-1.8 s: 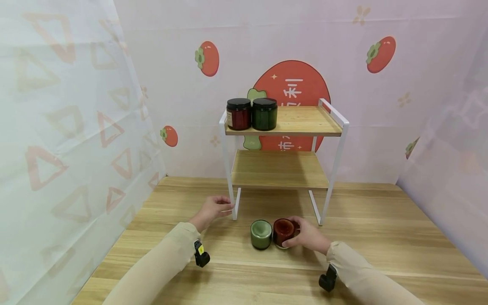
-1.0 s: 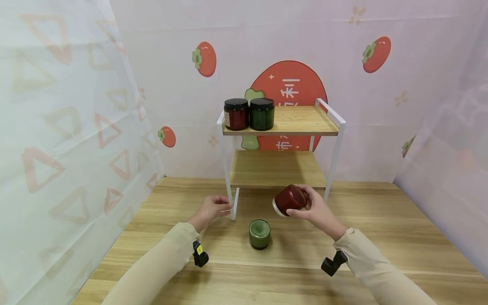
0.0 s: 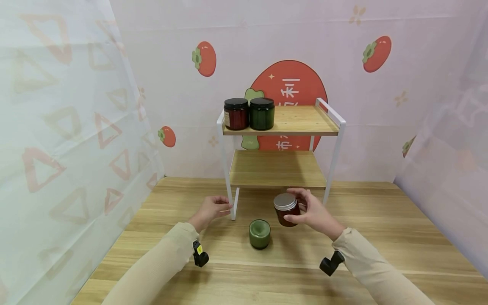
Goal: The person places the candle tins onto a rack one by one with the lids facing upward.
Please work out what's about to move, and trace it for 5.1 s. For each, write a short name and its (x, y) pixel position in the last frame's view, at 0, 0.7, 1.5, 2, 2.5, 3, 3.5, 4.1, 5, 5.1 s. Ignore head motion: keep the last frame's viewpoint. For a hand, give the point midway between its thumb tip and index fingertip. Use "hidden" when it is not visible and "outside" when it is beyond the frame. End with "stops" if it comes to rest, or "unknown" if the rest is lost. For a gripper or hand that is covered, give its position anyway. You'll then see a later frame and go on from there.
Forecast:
red candle jar with silver lid: (287, 209) (286, 203) (294, 187) (306, 156) (311, 113) (305, 95) (295, 102) (290, 110) (288, 114) (288, 114)
right hand: (286, 204) (287, 200) (296, 184) (308, 152) (313, 106) (307, 89) (296, 94) (291, 102) (289, 106) (289, 106)

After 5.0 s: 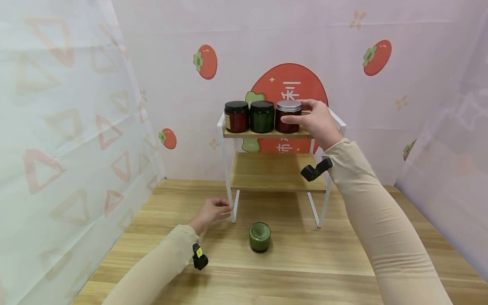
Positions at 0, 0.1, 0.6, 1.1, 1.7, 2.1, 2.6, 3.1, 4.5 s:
right hand: (289, 109) (289, 109) (289, 111) (288, 107) (290, 103) (296, 102) (305, 104) (292, 147) (259, 224)

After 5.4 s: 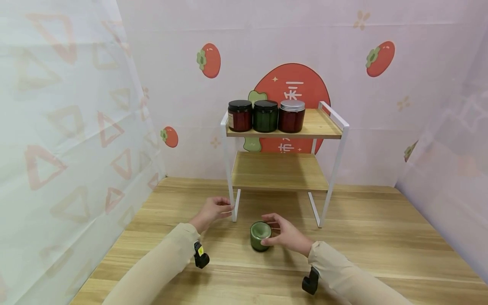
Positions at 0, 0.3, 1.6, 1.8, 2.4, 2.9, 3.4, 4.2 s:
green candle jar with black lid: (261, 236) (261, 236) (261, 236) (261, 236) (261, 236) (261, 236) (264, 228) (279, 208)
right hand: (262, 231) (261, 232) (260, 237) (260, 238) (260, 239) (261, 240) (264, 230) (279, 203)

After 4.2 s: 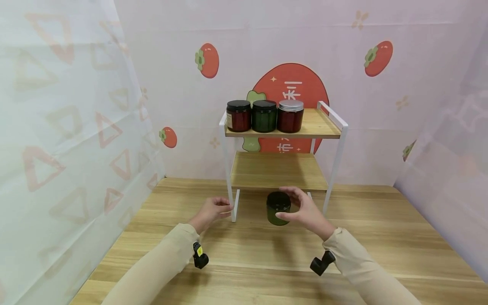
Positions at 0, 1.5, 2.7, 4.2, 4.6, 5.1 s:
green candle jar with black lid: (278, 208) (287, 200) (309, 158) (328, 105) (325, 106) (320, 112)
right hand: (278, 203) (288, 196) (313, 151) (331, 97) (326, 99) (321, 104)

